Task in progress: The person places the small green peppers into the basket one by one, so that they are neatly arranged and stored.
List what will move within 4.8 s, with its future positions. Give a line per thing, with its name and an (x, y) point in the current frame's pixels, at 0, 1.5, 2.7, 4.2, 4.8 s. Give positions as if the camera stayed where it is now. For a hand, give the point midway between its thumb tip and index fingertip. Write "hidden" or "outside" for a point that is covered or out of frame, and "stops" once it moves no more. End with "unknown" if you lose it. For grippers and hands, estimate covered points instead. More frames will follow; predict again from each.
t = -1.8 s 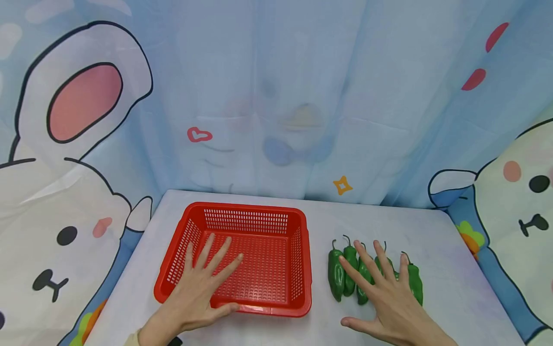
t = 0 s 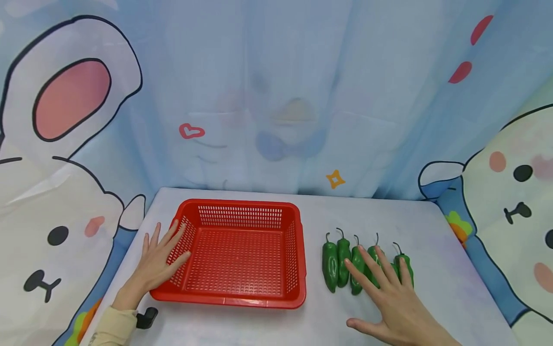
right hand: (357, 285) (405, 262) (439, 271) (425, 276) (422, 276)

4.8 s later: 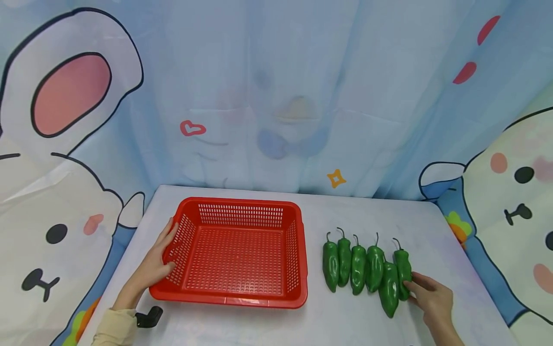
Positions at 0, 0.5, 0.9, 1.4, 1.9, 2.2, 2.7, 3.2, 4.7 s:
slender green pepper: (404, 274) (402, 273) (404, 273) (412, 266) (407, 252) (396, 242) (368, 232) (330, 224) (230, 225)
right hand: (421, 276) (421, 276) (424, 276) (428, 269) (423, 256) (413, 247) (386, 235) (351, 224) (251, 224)

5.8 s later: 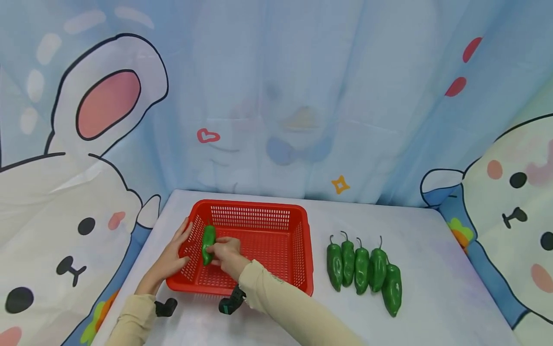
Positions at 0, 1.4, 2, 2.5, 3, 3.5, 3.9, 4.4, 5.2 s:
right hand: (229, 241) (226, 251) (228, 246) (232, 221) (257, 201) (295, 195) (328, 204) (374, 217) (410, 247)

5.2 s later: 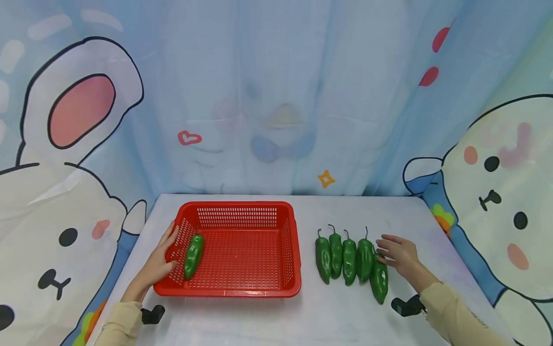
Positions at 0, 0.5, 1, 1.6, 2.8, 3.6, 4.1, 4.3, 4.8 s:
large tapered green pepper: (378, 279) (378, 279) (378, 279) (374, 278) (380, 241) (328, 227) (283, 225) (267, 227) (235, 238)
right hand: (394, 236) (404, 236) (395, 245) (392, 251) (398, 216) (346, 202) (304, 200) (290, 203) (259, 214)

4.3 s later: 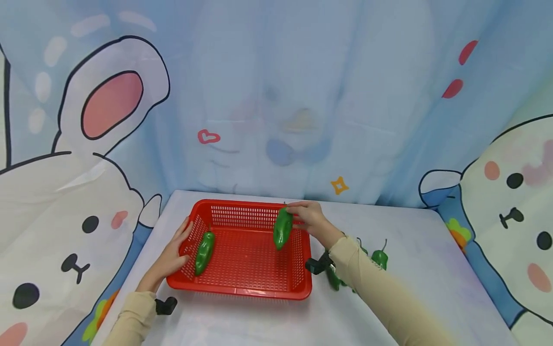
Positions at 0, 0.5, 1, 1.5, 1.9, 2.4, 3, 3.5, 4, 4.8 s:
large tapered green pepper: (283, 228) (251, 238) (229, 251) (222, 254) (218, 255) stops
right hand: (302, 207) (271, 216) (248, 228) (243, 233) (241, 234) (238, 235) (246, 223) (249, 212) (273, 208) (321, 213)

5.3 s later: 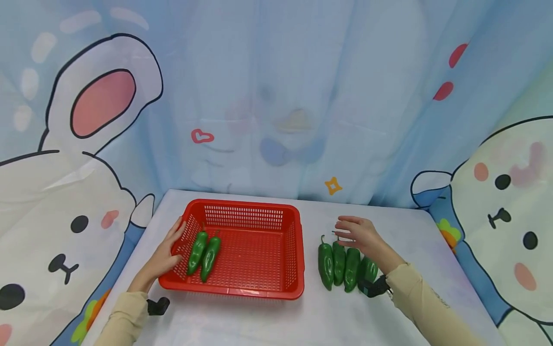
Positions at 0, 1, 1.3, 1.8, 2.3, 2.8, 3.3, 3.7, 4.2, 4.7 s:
plump green pepper: (368, 272) (368, 272) (368, 272) (368, 272) (366, 270) (365, 271) (368, 262) (367, 250) (347, 236) (311, 226)
right hand: (351, 218) (396, 235) (397, 241) (393, 252) (385, 249) (382, 250) (387, 243) (386, 230) (368, 216) (334, 206)

